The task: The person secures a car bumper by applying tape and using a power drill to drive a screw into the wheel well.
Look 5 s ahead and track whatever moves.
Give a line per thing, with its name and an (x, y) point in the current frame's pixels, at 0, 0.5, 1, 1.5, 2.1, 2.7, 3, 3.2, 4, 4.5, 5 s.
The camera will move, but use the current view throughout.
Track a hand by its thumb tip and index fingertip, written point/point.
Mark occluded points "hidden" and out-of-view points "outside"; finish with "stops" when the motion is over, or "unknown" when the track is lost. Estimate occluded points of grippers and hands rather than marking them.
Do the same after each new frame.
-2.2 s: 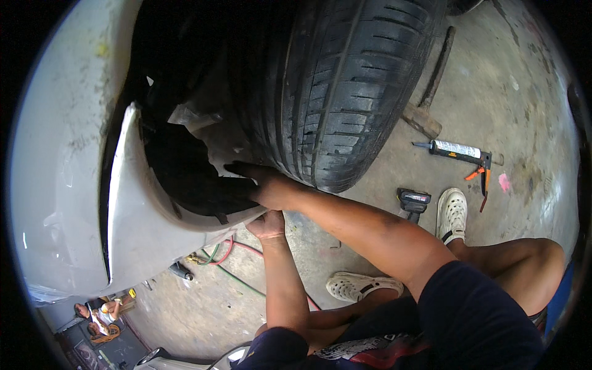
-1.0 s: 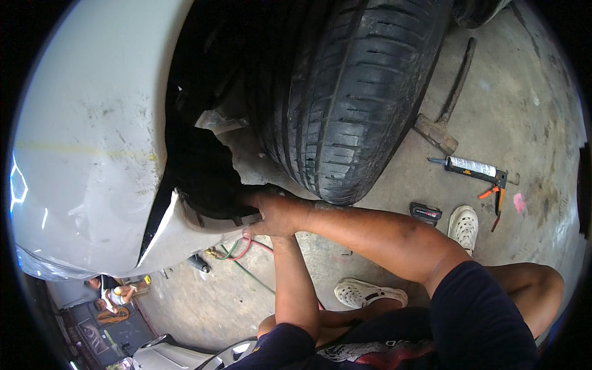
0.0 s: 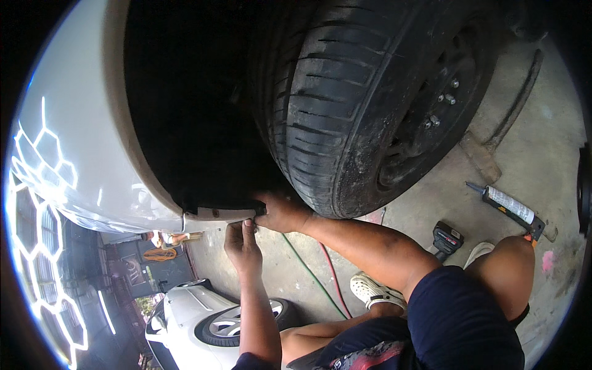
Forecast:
gray cordless impact driver: (447, 240) (447, 240) (447, 240) (447, 240) (447, 240) (447, 240) (447, 240) (447, 240) (430, 273) (380, 259) (332, 259)
white car bumper: (211, 223) (211, 224) (210, 220) (200, 222) (199, 224) (205, 224) (195, 219) stops
left hand: (248, 222)/(251, 224) (246, 223)/(250, 222) (247, 220)/(250, 222) (204, 239)/(207, 235) (219, 233)/(187, 228) (206, 246)/(182, 232) (197, 251)/(203, 202) (236, 253)/(237, 223) (398, 239)/(399, 235) (323, 249)/(327, 244) (238, 278)/(245, 273)
right hand: (251, 221)/(245, 197) (252, 220)/(248, 198) (253, 217)/(252, 199) (214, 228)/(210, 201) (216, 224)/(203, 211) (243, 217)/(213, 185) (249, 221)/(220, 182) (298, 246)/(273, 227) (443, 271)/(429, 259) (387, 288)/(386, 272) (336, 289)/(324, 268)

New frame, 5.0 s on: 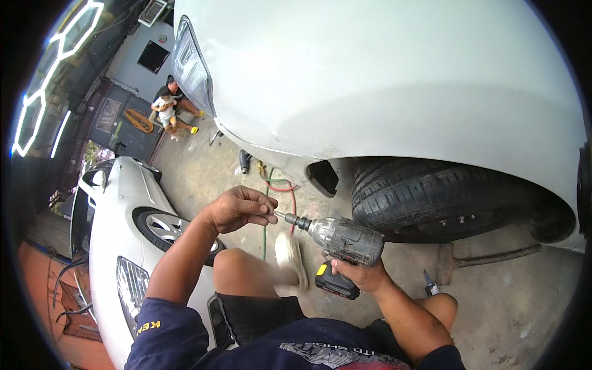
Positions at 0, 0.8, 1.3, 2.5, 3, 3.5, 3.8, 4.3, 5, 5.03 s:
gray cordless impact driver: (346, 242) (376, 263) (410, 250) (434, 234) (430, 232) (410, 230) (404, 232) (390, 231) stops
small metal screw: (277, 213) (289, 199) (303, 185) (308, 158) (306, 158) (310, 162) (312, 161) (314, 161) (323, 160) (325, 158)
left hand: (265, 205)/(271, 204) (282, 191)/(285, 192) (297, 172)/(297, 179) (302, 159)/(310, 160) (304, 159)/(310, 159) (303, 160)/(312, 156) (303, 161)/(314, 155) (308, 160)/(318, 153) (315, 159)/(325, 150) (315, 158)/(326, 149)
right hand: (333, 263)/(333, 244) (328, 266)/(329, 247) (338, 255)/(339, 232) (327, 240)/(330, 218) (332, 240)/(331, 220) (335, 240)/(332, 223) (338, 239)/(333, 227) (339, 241)/(334, 232) stops

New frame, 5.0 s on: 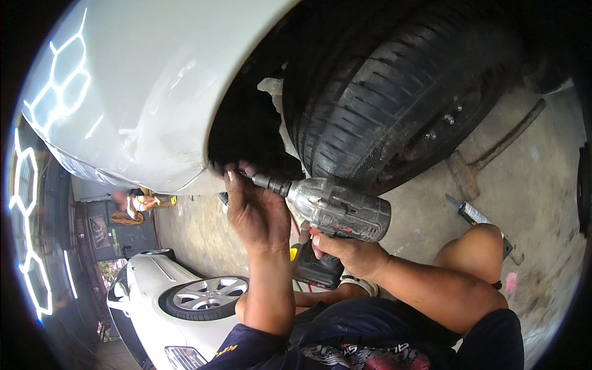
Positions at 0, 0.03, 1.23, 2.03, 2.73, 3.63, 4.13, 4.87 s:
gray cordless impact driver: (339, 213) (340, 211) (337, 202) (339, 204) (338, 204) (309, 199) (361, 196) (380, 206)
small metal screw: (237, 170) (237, 167) (231, 171) (233, 170) (236, 171) hidden hidden (269, 183)
left hand: (229, 175)/(231, 159) (228, 174)/(230, 159) (222, 176)/(224, 162) (223, 175)/(226, 159) (224, 175)/(226, 159) (221, 174)/(225, 160) (245, 167)/(249, 155) (238, 181)/(249, 172)
right hand: (315, 238)/(309, 231) (316, 237)/(310, 231) (318, 233)/(311, 226) (315, 234)/(310, 227) (314, 232)/(309, 231) (296, 231)/(292, 222) (327, 227)/(323, 214) (358, 238)/(354, 222)

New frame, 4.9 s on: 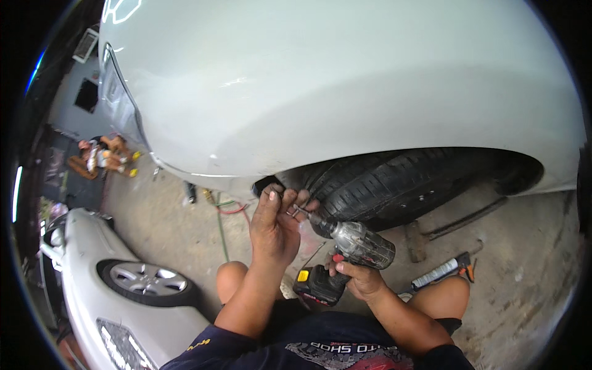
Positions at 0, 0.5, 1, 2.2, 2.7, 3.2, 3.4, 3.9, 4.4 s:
gray cordless impact driver: (361, 247) (329, 244) (319, 242) (321, 242) (321, 241) (322, 243) (325, 243) (324, 243) (320, 243)
small metal screw: (294, 205) (263, 199) (260, 198) (265, 194) (261, 191) (263, 193) (265, 192) hidden hidden
left hand: (270, 195)/(279, 191) (249, 193)/(256, 185) (248, 191)/(255, 182) (251, 190)/(256, 185) (252, 191)/(255, 182) stops
right hand: (338, 267)/(337, 254) (311, 260)/(310, 256) (303, 261)/(299, 255) (301, 260)/(297, 255) (300, 257)/(297, 257) (298, 261)/(295, 259) (300, 260)/(297, 257) (299, 259)/(297, 256) (294, 258)/(292, 254)

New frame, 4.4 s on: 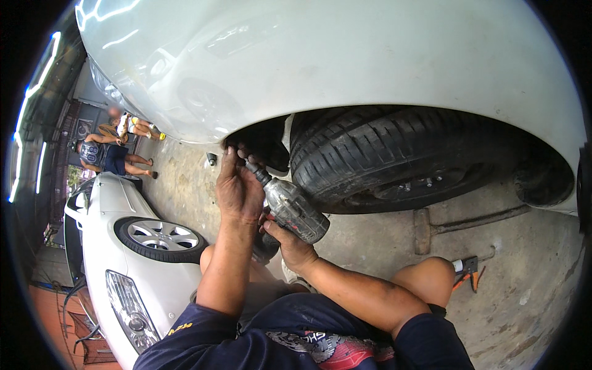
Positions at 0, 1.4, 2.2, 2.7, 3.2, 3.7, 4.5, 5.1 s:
gray cordless impact driver: (296, 212) (281, 209) stops
right hand: (266, 223)/(266, 219) (253, 212)/(256, 195) (255, 212)/(261, 194) (254, 212)/(259, 194) (256, 211)/(261, 195) (255, 212)/(260, 196) (254, 214)/(256, 201) (256, 214)/(256, 210)

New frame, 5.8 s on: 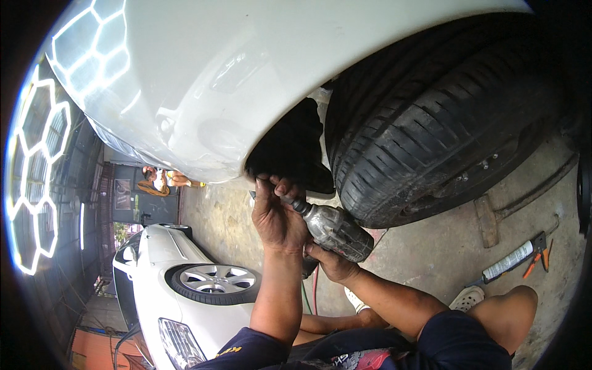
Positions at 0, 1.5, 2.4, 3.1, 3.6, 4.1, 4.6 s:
gray cordless impact driver: (339, 234) (321, 229) (317, 230) (318, 232) (319, 231) (317, 240) (315, 244)
left hand: (254, 182)/(260, 173) (225, 215)/(238, 165) (246, 192)/(243, 195) (240, 194)/(238, 196) (241, 195)/(237, 195) (238, 196)/(235, 195) (238, 192)/(236, 186)
right hand: (307, 246)/(307, 240) (299, 253)/(287, 245) (296, 253)/(287, 245) (297, 253)/(292, 250) (297, 254)/(292, 250) (294, 263)/(288, 254) (294, 265)/(284, 258)

